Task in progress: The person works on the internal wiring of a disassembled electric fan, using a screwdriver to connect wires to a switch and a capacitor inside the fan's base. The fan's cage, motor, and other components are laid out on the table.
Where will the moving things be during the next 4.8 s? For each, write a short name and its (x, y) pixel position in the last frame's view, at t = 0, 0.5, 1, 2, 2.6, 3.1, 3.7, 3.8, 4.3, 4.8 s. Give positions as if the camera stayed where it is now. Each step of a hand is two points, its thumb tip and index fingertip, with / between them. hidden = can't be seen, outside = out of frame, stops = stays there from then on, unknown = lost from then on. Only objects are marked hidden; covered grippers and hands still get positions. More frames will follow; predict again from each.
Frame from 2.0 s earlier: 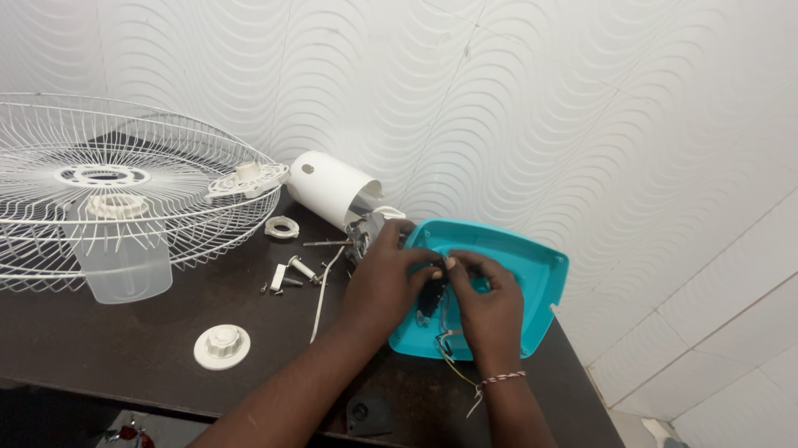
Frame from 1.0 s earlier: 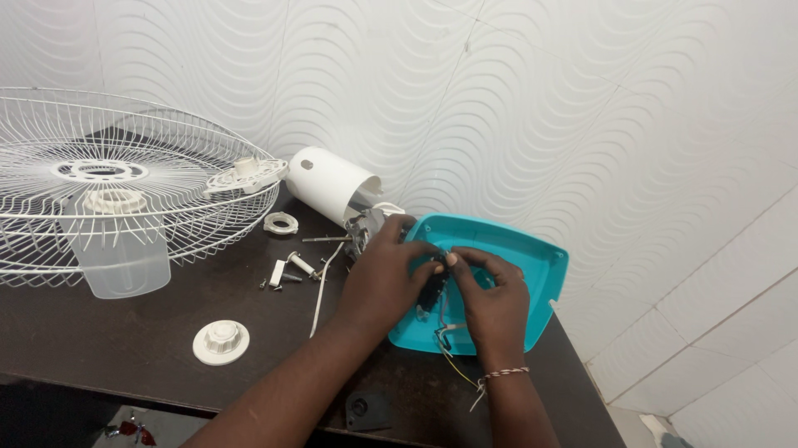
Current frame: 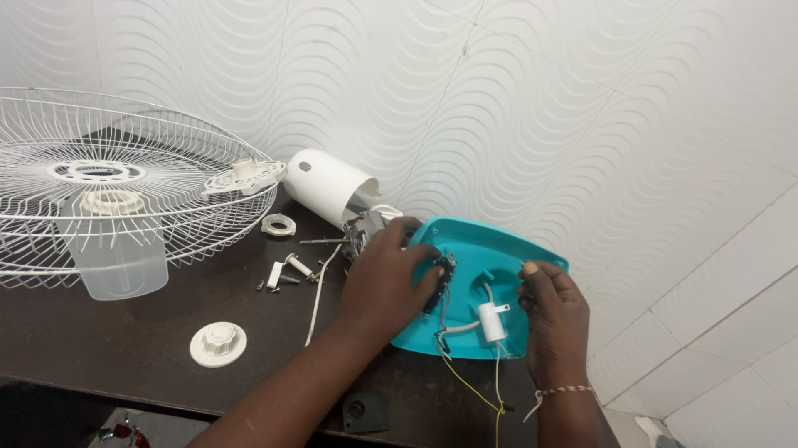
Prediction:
teal plastic fan base: (478, 286) (474, 286) (471, 283) (476, 286) (468, 283) (459, 282) (460, 284) stops
white cylindrical capacitor: (491, 322) (489, 322) (489, 320) (486, 302) (490, 294) (475, 299) (473, 291) (475, 289) (476, 289) (473, 296)
left hand: (438, 274)/(432, 254) (478, 311)/(480, 299) (481, 336)/(489, 293) (493, 321)/(473, 294) (493, 302)/(484, 289) (476, 313)/(470, 261) (472, 303)/(474, 266) (471, 303)/(477, 270) (478, 307)/(480, 270) (483, 309)/(470, 278)
right hand: (531, 268)/(526, 267) (522, 297)/(519, 296) (513, 300)/(507, 301) (508, 281)/(502, 281) (498, 275)/(492, 277) (492, 274)/(483, 276) (487, 280)/(480, 276) (486, 279)/(481, 274) (487, 282)/(483, 276) (486, 285)/(490, 273)

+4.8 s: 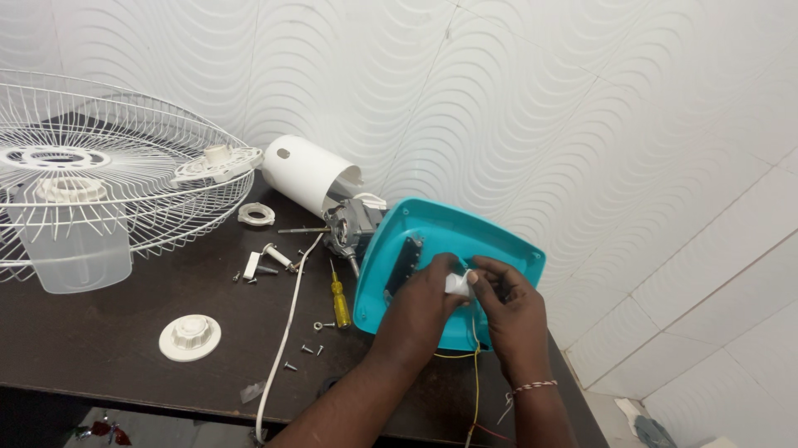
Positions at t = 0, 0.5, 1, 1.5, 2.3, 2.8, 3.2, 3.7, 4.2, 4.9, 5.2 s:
white cylindrical capacitor: (458, 285) (462, 282) (462, 280) (461, 275) (443, 268) (452, 273) (454, 276) (451, 273) (452, 270) hidden hidden
yellow-handled screwdriver: (339, 297) (339, 297) (339, 297) (339, 297) (339, 297) (336, 288) (339, 286) (337, 284) (332, 284) (331, 285) (325, 285)
right hand: (471, 274)/(474, 262) (471, 271)/(470, 266) (467, 269)/(468, 265) (465, 268)/(464, 257) (461, 263)/(486, 248) (320, 326)/(321, 302) (338, 319)/(337, 312) stops

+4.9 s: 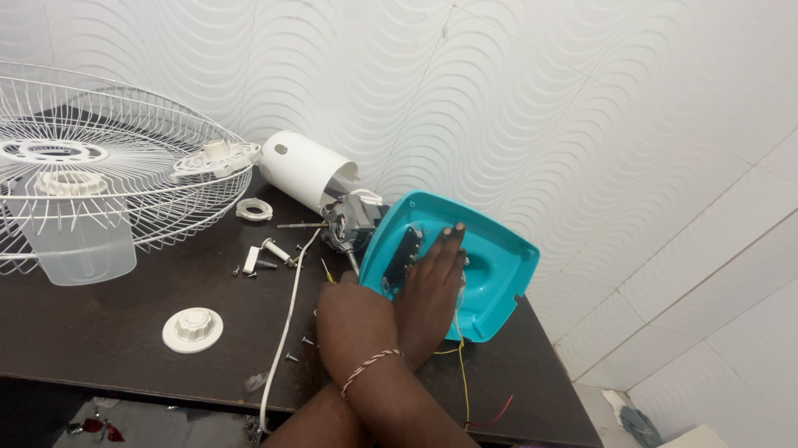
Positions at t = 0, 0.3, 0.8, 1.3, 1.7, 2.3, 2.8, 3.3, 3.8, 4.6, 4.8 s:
yellow-handled screwdriver: (330, 277) (325, 278) (315, 289) (404, 269) (530, 308) (491, 309) (487, 311) (484, 307) (484, 306) (488, 305) (484, 300)
left hand: (460, 283)/(462, 256) (463, 278)/(463, 253) (461, 280)/(461, 248) (461, 278)/(462, 235) (461, 282)/(461, 251) (460, 282)/(459, 254) (460, 281)/(456, 251) stops
right hand: (337, 311)/(336, 307) (337, 312)/(336, 304) (330, 315)/(337, 301) (411, 295)/(419, 271) (518, 307)/(537, 303) (482, 314)/(494, 306) (476, 316)/(491, 305) (472, 318)/(488, 305) (471, 316)/(490, 306) (477, 296)/(489, 289) (476, 290)/(488, 283)

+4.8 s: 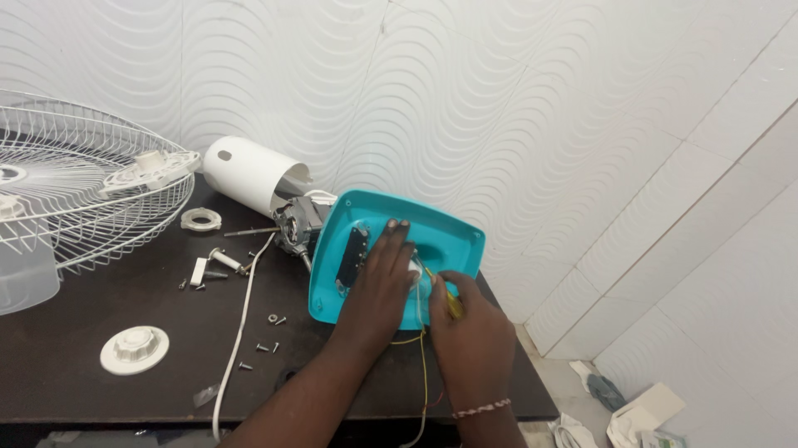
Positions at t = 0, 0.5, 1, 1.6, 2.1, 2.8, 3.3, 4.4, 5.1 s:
yellow-handled screwdriver: (443, 291) (440, 279) (439, 280) (428, 267) (428, 270) (438, 276) (438, 276) (435, 282) (435, 283)

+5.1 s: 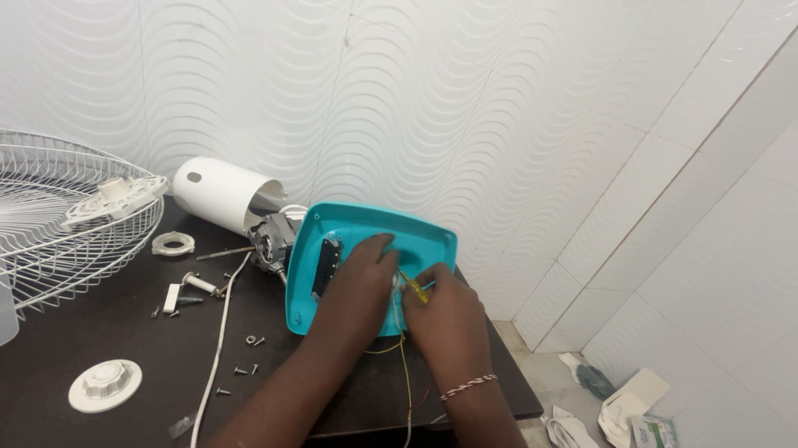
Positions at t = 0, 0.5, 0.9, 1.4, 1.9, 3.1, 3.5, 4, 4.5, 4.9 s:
white cylindrical capacitor: (395, 279) (385, 277) (378, 273) stops
yellow-handled screwdriver: (415, 289) (415, 289) (409, 285) (404, 280) (406, 287) (409, 280) (401, 277) (401, 281) (435, 293) (442, 293)
left hand: (384, 279)/(393, 252) (387, 257)/(396, 197) (373, 244)/(398, 206) (372, 236)/(397, 207) (374, 238)/(398, 207) (373, 240)/(394, 207) (369, 234)/(394, 210) (372, 242)/(392, 211) (369, 244)/(395, 205) (355, 271)/(391, 232)
right hand: (405, 288)/(421, 284) (406, 285)/(419, 284) (401, 282)/(412, 277) (397, 279)/(409, 278) (396, 288)/(413, 275) (402, 280)/(416, 276) (397, 278)/(412, 281) (400, 280)/(410, 294) (435, 296)/(431, 307) (434, 295)/(430, 320)

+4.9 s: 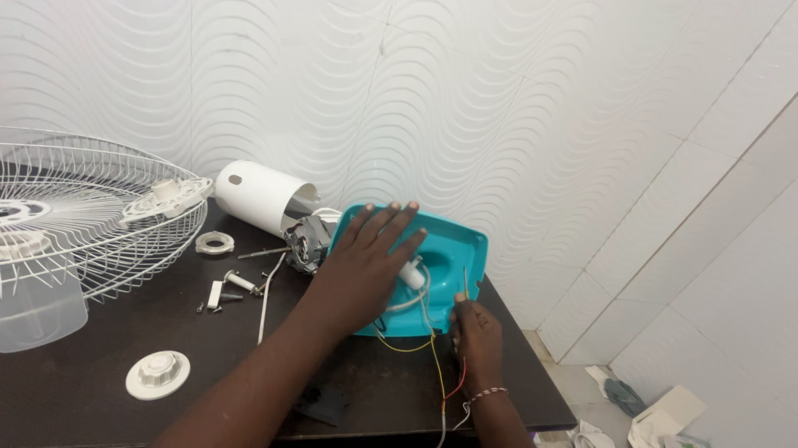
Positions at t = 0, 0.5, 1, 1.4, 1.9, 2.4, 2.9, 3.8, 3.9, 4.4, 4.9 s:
yellow-handled screwdriver: (465, 294) (466, 298) (392, 315) (382, 288) (388, 308) (392, 292) (393, 298) hidden hidden hidden (389, 323)
yellow, red and white wires: (433, 339) (433, 339) (415, 349) (424, 338) (425, 337) (427, 336) (416, 335) (440, 318) (450, 319) (457, 311) (428, 323)
left hand: (383, 269)/(419, 232) (381, 304)/(382, 297) (391, 296)/(384, 294) (386, 295)/(378, 290) (396, 314)/(385, 305) (388, 304)/(379, 301) (396, 309)/(387, 304) (390, 297)/(386, 294) (391, 298)/(385, 294) (385, 290)/(381, 284) (410, 340)/(397, 317)
right hand: (457, 295)/(453, 319) (468, 302)/(452, 294) (411, 316)/(414, 299) (431, 309)/(434, 291) (435, 305)/(430, 302) (452, 306)/(447, 288) (424, 316)/(428, 303) (440, 315)/(446, 288) (449, 316)/(457, 286) (459, 301)/(474, 286) (432, 312)/(432, 308)

